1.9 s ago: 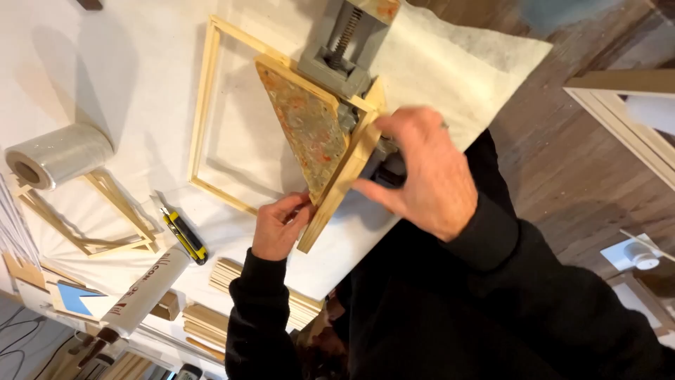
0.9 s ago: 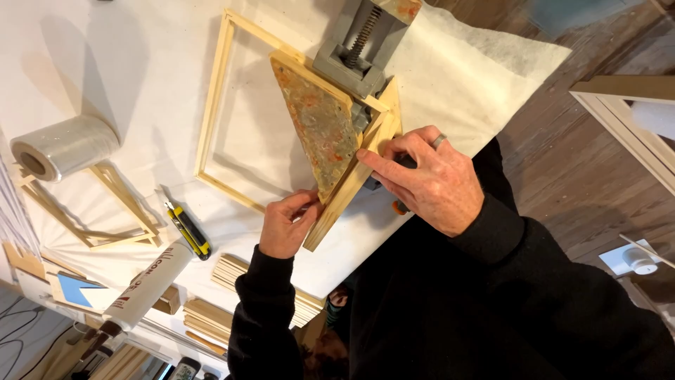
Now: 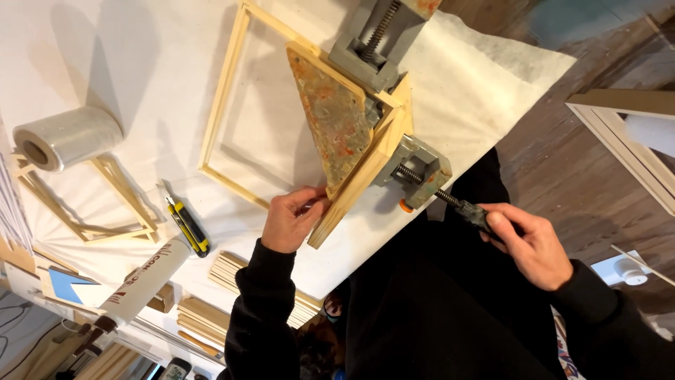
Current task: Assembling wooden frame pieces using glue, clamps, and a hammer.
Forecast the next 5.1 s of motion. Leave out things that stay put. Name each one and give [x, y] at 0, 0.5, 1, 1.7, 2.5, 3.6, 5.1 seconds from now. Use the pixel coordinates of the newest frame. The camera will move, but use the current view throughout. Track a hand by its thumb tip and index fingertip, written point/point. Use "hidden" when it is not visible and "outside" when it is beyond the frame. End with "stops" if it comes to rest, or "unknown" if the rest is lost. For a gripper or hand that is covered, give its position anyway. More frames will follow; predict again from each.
square wooden frame: [287, 121] [287, 123] [293, 119] [290, 118] [311, 138] stops
black clamp screw handle: [475, 216] [472, 218] [477, 218] [479, 217] [490, 229] [500, 216] [500, 216]
gray strip of nails: hidden hidden hidden hidden [294, 263] [323, 250] outside
left hand: [322, 202]/[328, 191] [321, 205]/[327, 191] [322, 201]/[329, 187] [323, 191]/[332, 177] [497, 251]/[482, 236] [336, 237]/[311, 236] [390, 349]/[394, 343]
right hand: [494, 217]/[481, 207] [480, 231]/[482, 209] [494, 216]/[476, 218] [408, 89]/[436, 75] outside unknown

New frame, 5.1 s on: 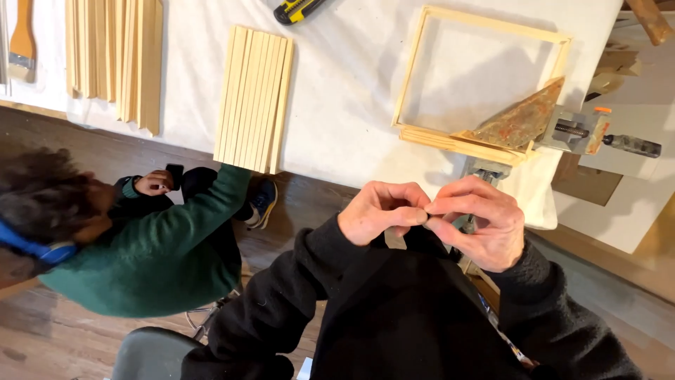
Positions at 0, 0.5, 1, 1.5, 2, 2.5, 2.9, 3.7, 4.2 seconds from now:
gray strip of nails: [424, 214] [433, 205] [342, 128] [383, 140] stops
small nail: hidden [484, 212] [538, 204] [620, 217] outside outside [661, 266] [635, 258] [584, 266]
left hand: [421, 214]/[428, 215] [423, 206]/[431, 200] [347, 130]/[345, 116] [634, 231]/[662, 212] outside outside [668, 259]/outside [503, 276]/[509, 280] [562, 278]/[569, 263]
right hand: [433, 223]/[434, 207] [475, 224]/[483, 219] [552, 205]/[544, 210] [612, 216]/[603, 232] [673, 224]/[652, 241] [671, 240]/[643, 248] [660, 252]/[629, 253] [650, 255]/[636, 266] [599, 271]/[597, 260]

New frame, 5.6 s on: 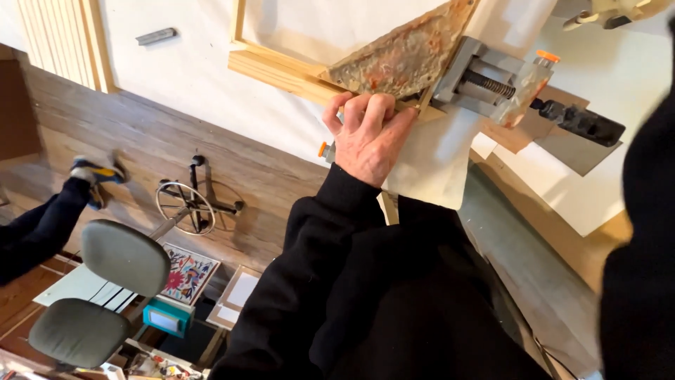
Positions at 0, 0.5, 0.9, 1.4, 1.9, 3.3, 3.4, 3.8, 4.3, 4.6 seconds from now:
small nail: [420, 107] [416, 105] [408, 106] [404, 110] [409, 106] [406, 107] [407, 106] [405, 108] hidden hidden
wooden-handled hammer: hidden [437, 101] [422, 115] [429, 141] [438, 220] [400, 222] [401, 222] [424, 229] [467, 344] [446, 339]
left hand: [407, 125]/[414, 113] [400, 121]/[405, 110] [397, 123]/[397, 112] [399, 121]/[396, 115] [400, 118]/[398, 116] [399, 120]/[395, 112] [399, 118]/[396, 113] [398, 116]/[394, 117] [404, 125]/[396, 54] [404, 110]/[402, 44]
right hand: [553, 66]/[566, 63] [427, 111]/[445, 119] [423, 111]/[443, 118] [438, 137]/[452, 134] [453, 236]/[474, 205] [435, 235]/[453, 201] [436, 235]/[453, 201] [450, 245]/[469, 211] [465, 309]/[474, 287] [451, 323]/[454, 311]

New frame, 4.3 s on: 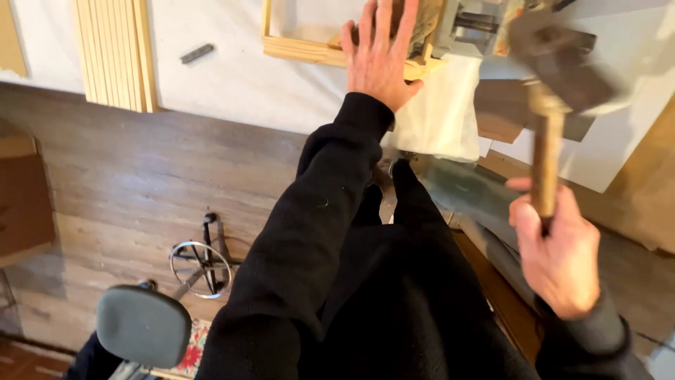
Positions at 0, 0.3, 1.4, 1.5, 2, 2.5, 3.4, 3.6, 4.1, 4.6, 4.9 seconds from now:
black clamp screw handle: hidden hidden hidden hidden hidden hidden hidden hidden hidden [373, 129] [352, 158]
black clamp screw handle: [566, 34] [566, 34] [566, 34] [566, 34] [566, 34] [566, 34] [566, 34] [566, 34] [566, 34] [566, 34] [518, 41]
wooden-handled hammer: [547, 142] [520, 174] [427, 103] [451, 95] [446, 95] [449, 94] [439, 97] [456, 96] outside outside outside
left hand: [421, 76]/outside [418, 69]/outside [411, 73]/outside [411, 72]/outside [411, 73]/outside [411, 72]/outside [411, 73]/outside [410, 71]/outside [409, 65]/[415, 31] [399, 138]/[366, 118] [363, 145]/[349, 165]
right hand: [523, 202]/[526, 181] [511, 230]/[511, 221] [469, 167]/[480, 162] [474, 168]/[483, 164] [474, 164]/[482, 160] [472, 164]/[479, 160] [475, 155]/[485, 151] [482, 162]/[491, 153] outside unknown

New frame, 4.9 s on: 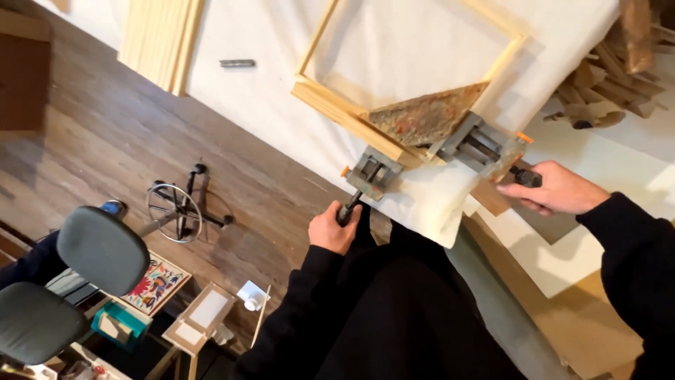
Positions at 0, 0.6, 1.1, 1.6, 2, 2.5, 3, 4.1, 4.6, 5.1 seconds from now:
square wooden frame: [406, 61] [406, 61] [406, 61] [406, 61] [406, 61] [406, 61] [406, 61] [466, 43] [336, 70] [281, 103]
thick wooden spacer strip: [354, 126] [354, 126] [354, 126] [354, 126] [354, 126] [354, 126] [331, 113] [314, 123] stops
paint-stained triangular plate: [427, 116] [427, 116] [427, 116] [427, 116] [427, 116] [427, 116] [434, 111] [400, 29] stops
black clamp screw handle: [346, 213] [346, 219] [341, 227] [342, 226] [339, 230] hidden hidden [339, 212] stops
black clamp screw handle: [527, 177] [546, 177] [550, 185] [550, 189] [552, 201] [535, 189] stops
left hand: [360, 206]/[341, 217] [362, 227]/[356, 223] [332, 214]/[353, 226] [351, 230]/[337, 220] [331, 215]/[349, 235] [398, 157]/[369, 105] [416, 148]/[417, 86] [312, 43]/outside outside unknown
right hand: [508, 197]/[517, 201] [527, 169]/[539, 171] [550, 185]/[544, 185] [576, 180]/[542, 201] [538, 198]/[561, 193] [559, 194]/[583, 196] [546, 148]/[560, 145] outside [245, 153]/[276, 69] unknown

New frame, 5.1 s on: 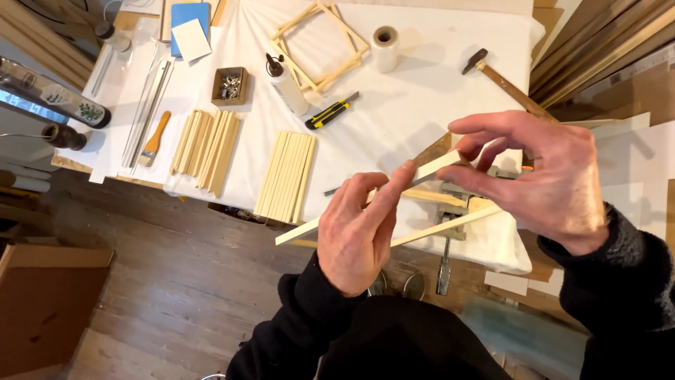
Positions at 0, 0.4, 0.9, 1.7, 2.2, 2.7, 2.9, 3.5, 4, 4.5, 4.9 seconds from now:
square wooden frame: [411, 190] [417, 209] [422, 215] [348, 112] [353, 88] outside [323, 7] [331, 65] stops
yellow and black utility knife: [330, 112] [330, 112] [330, 112] [330, 112] [330, 112] [330, 112] [330, 112] [330, 112] [358, 118] [490, 235] [548, 249]
left hand: [391, 205]/[409, 159] [401, 225]/[425, 180] [410, 230]/[434, 187] [231, 104]/[218, 69] [241, 77]/[229, 45] outside [285, 18]/[283, 1] [295, 68]/[287, 56] [345, 130]/[345, 110] [495, 247]/[486, 228] [503, 246]/[508, 215]
right hand: [442, 175]/[451, 129] [514, 198]/[496, 156] [512, 262]/[502, 196] [560, 224]/[544, 240] [482, 175]/[472, 147] [393, 4]/[391, 1] [366, 40]/[366, 40] [372, 79]/[371, 78] [389, 169]/[389, 163] [498, 232]/[502, 201] [530, 236]/[534, 218]

